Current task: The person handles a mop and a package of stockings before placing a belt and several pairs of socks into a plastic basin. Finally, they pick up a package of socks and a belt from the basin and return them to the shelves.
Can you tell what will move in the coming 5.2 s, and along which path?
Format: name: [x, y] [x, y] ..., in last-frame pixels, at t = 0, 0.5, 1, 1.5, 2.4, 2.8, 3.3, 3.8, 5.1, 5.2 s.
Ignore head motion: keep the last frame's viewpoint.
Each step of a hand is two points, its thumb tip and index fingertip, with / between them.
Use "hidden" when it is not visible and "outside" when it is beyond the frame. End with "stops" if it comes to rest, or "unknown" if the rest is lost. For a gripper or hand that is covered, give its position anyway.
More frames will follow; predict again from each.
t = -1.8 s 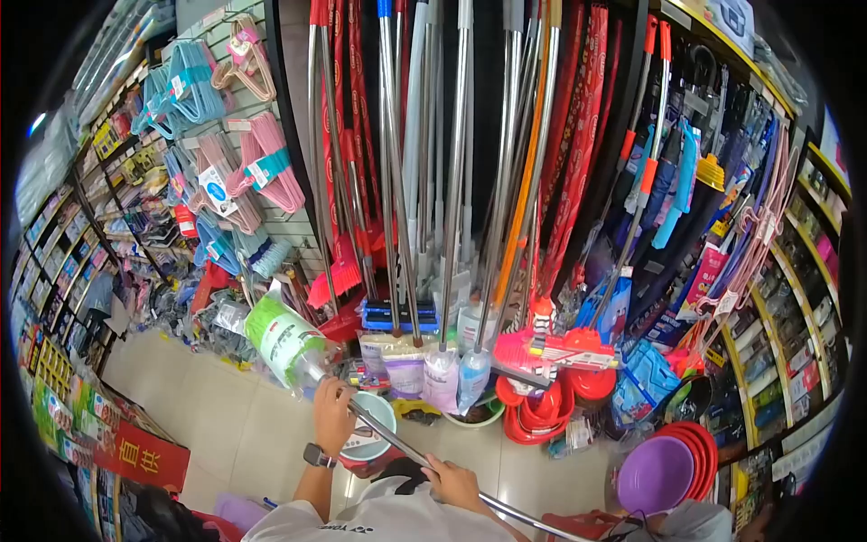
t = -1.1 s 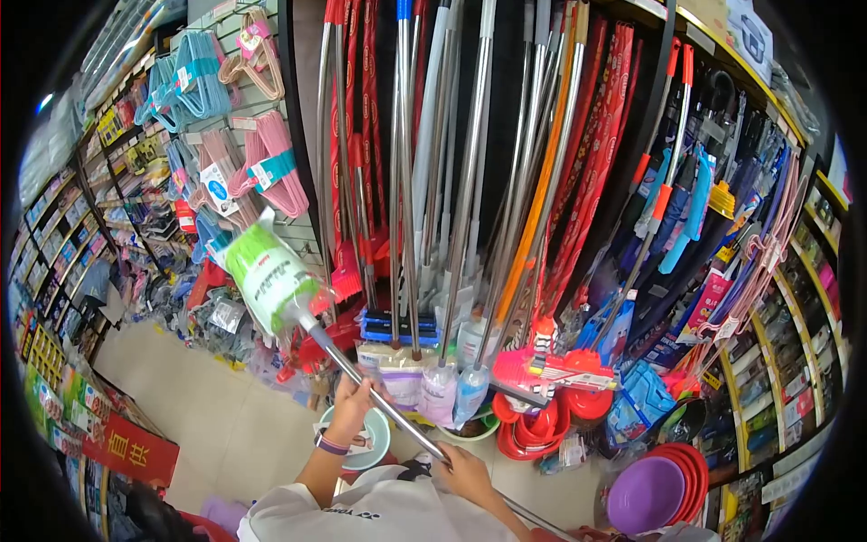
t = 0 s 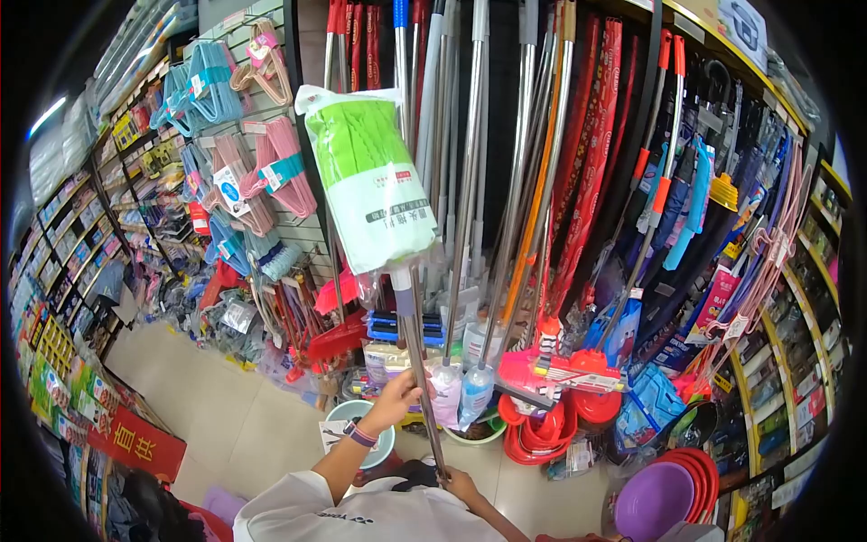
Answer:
mop with green wrapped head and steel handle: [373, 187] [262, 226] [241, 327] [315, 409] [497, 314] [479, 299] [471, 292] [419, 393] stops
left hand: [421, 392]/[430, 378] [387, 380]/[386, 364] [338, 353]/[346, 354] [362, 385]/[361, 388] [429, 385]/[428, 373] [429, 388]/[428, 388] [432, 368]/[432, 371] [410, 346]/[416, 345] [327, 468]/[328, 469] [327, 460]/[326, 462]
right hand: [438, 479]/[441, 472] [460, 467]/[465, 464] [545, 395]/[550, 388] [529, 253]/[579, 233] [480, 199]/[499, 182] [448, 214]/[468, 202] [448, 190]/[466, 179] [443, 204]/[448, 202] [515, 513]/[515, 513] [511, 517]/[511, 517]

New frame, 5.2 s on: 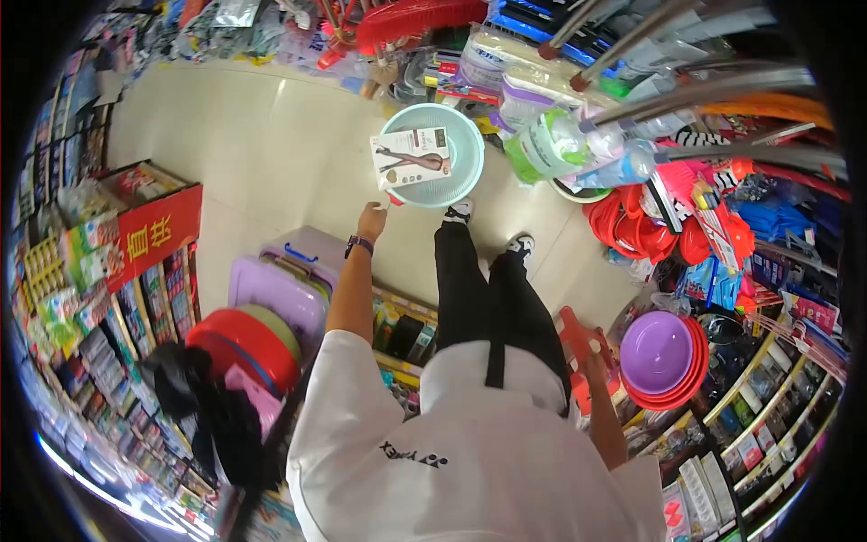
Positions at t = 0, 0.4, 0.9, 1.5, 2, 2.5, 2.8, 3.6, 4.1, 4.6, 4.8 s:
white package of stockings: [412, 157] [404, 149] [389, 176] [540, 334] [328, 335] [190, 324] [162, 299] [85, 148] [71, 138] [66, 141] [64, 130]
left hand: [386, 212]/[382, 209] [388, 169]/[374, 160] [383, 201]/[377, 201] [485, 354]/[503, 356] [307, 378]/[307, 357] [228, 367]/[222, 352] [192, 337]/[192, 327] [92, 174]/[96, 167] [71, 156]/[73, 152] [65, 158]/[68, 154] [67, 146]/[70, 143]
right hand: [588, 356]/[586, 352] [576, 343]/[576, 337] [558, 306]/[556, 299] [569, 305]/[557, 288] [388, 309]/[374, 280] [196, 310]/[192, 295] [159, 281]/[159, 273] [89, 135]/[92, 130] [72, 130]/[73, 127] [72, 134]/[73, 130] [67, 128]/[68, 126]

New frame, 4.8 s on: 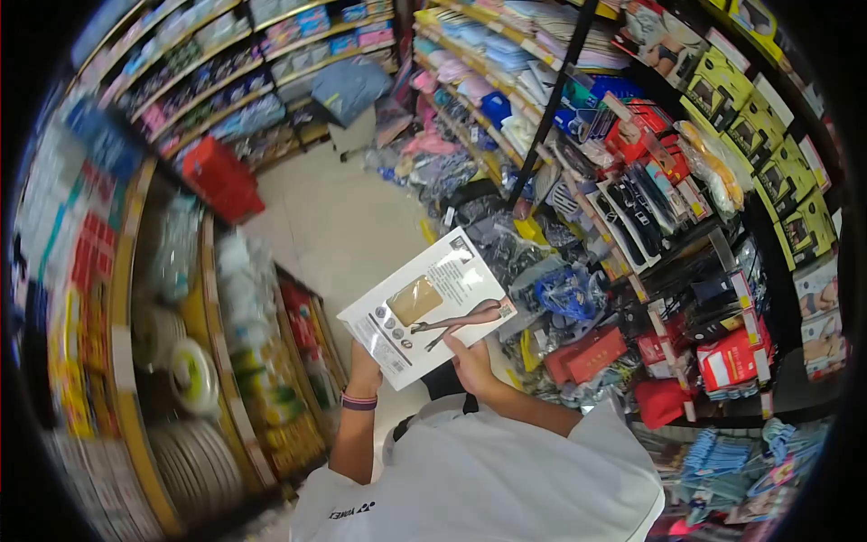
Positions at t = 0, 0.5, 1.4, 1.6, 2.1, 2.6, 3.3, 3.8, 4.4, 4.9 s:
white package of stockings: [428, 306] [421, 177] [418, 108] [414, 88] [456, 73] [517, 74] [544, 78] stops
left hand: [382, 327]/[382, 314] [382, 195]/[384, 189] [373, 110]/[379, 114] [377, 95]/[381, 98] [419, 71]/[422, 75] [426, 100]/[431, 103] [418, 105]/[423, 108] [418, 125]/[423, 128] [419, 183]/[427, 188] [417, 233]/[425, 238]
right hand: [449, 337]/[451, 331] [437, 187]/[435, 188] [415, 110]/[410, 108] [425, 99]/[418, 96] [443, 95]/[443, 96] [507, 88]/[507, 89] [474, 142]/[481, 149] [399, 216]/[405, 224] [391, 278]/[400, 286] [349, 338]/[351, 339]

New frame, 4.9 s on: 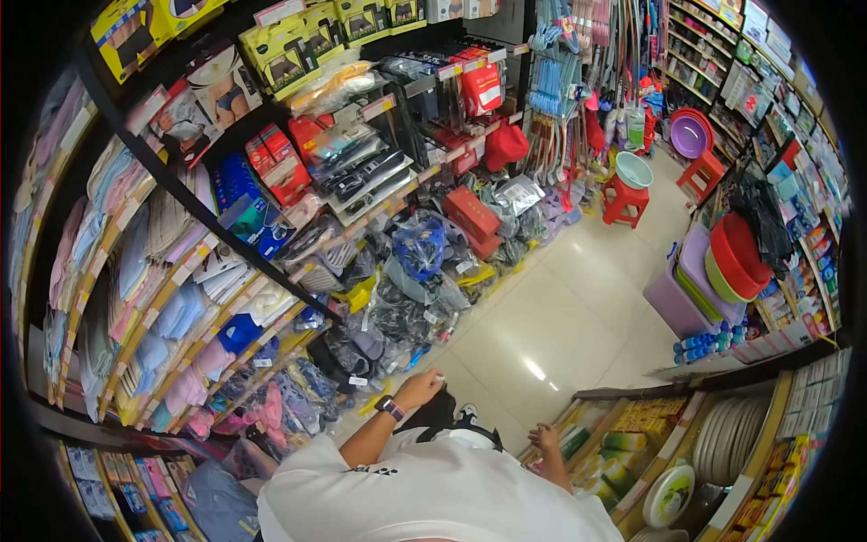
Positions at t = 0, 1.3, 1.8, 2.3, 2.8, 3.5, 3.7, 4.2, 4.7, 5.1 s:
blue socks in clear packet: hidden hidden hidden hidden hidden [430, 118] [429, 122] [442, 112] [471, 114] [516, 169]
left hand: [441, 383]/[440, 376] [408, 300]/[406, 301] [443, 259]/[439, 252] [456, 207]/[452, 202] [481, 125]/[482, 120] [438, 117]/[431, 113] [432, 116]/[417, 108] [438, 96]/[418, 95] [424, 96]/[405, 94] [425, 92]/[416, 90]
right hand: [540, 424]/[537, 423] [501, 253]/[504, 245] [417, 85]/[425, 77] [415, 95]/[420, 83] [416, 100]/[416, 95] [418, 93]/[420, 92] [417, 97]/[421, 99] [432, 94]/[432, 92] [464, 107]/[465, 107] [521, 150]/[517, 151]

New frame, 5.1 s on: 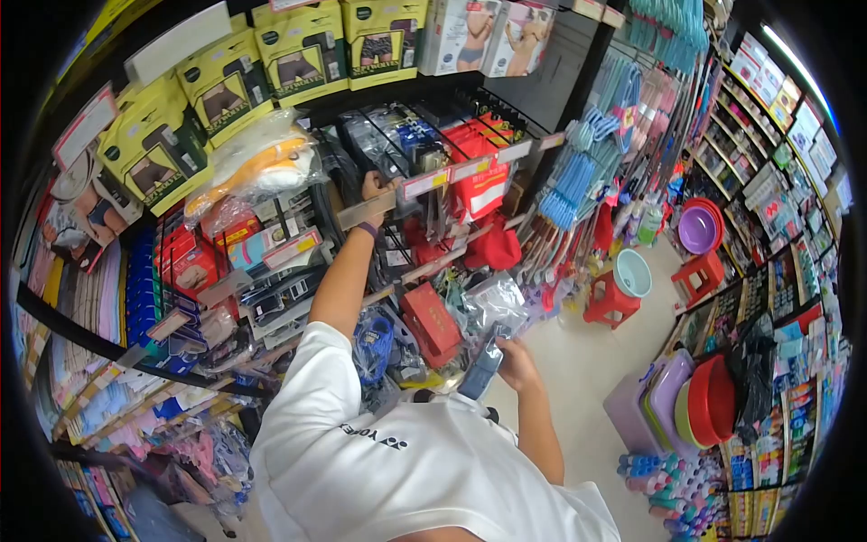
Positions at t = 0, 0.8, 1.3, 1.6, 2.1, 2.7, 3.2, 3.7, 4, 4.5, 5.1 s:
blue socks in clear packet: [484, 366] [525, 379] [545, 387] [601, 369] [663, 362] [680, 305] [678, 269] [672, 253] [637, 280] [634, 298] [633, 291]
dark gray socks in clear packet: hidden [403, 212] [458, 334] [532, 346] [606, 342] [635, 298] [633, 269] [642, 256] [640, 268] [627, 284] [624, 284]
left hand: [394, 181]/[383, 174] [413, 219]/[405, 198] [474, 327]/[477, 319] [555, 340]/[556, 337] [634, 333]/[631, 330] [657, 282]/[655, 281] [652, 251]/[648, 249] [662, 239]/[654, 238] [655, 253]/[647, 250] [640, 270]/[634, 268] [618, 275]/[616, 279]
right hand: [500, 338]/[495, 332] [535, 374]/[526, 369] [544, 387]/[542, 383] [603, 370]/[600, 368] [663, 365]/[660, 368] [680, 308]/[680, 313] [679, 272]/[679, 275] [672, 252]/[670, 258] [635, 282]/[635, 286] [632, 303]/[631, 305] [654, 289]/[650, 289]

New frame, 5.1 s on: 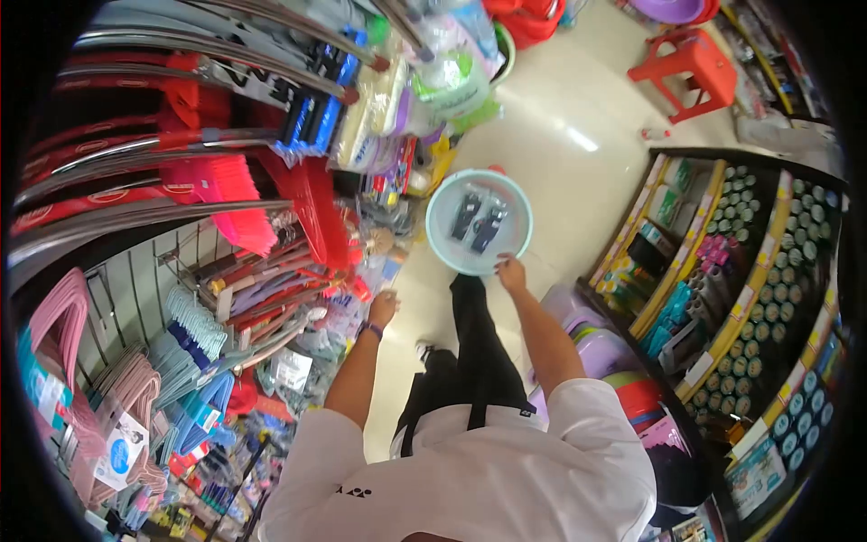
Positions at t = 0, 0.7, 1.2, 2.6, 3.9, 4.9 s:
left hand: [394, 294]/[397, 294] [352, 401]/[356, 394] [387, 473]/[389, 469] [352, 481]/[354, 476] [352, 497]/[353, 492] [329, 487]/[332, 483]
right hand: [503, 264]/[499, 257] [451, 328]/[456, 323] [352, 398]/[353, 393] [307, 415]/[311, 411] [193, 463]/[200, 463] [198, 478]/[195, 473]

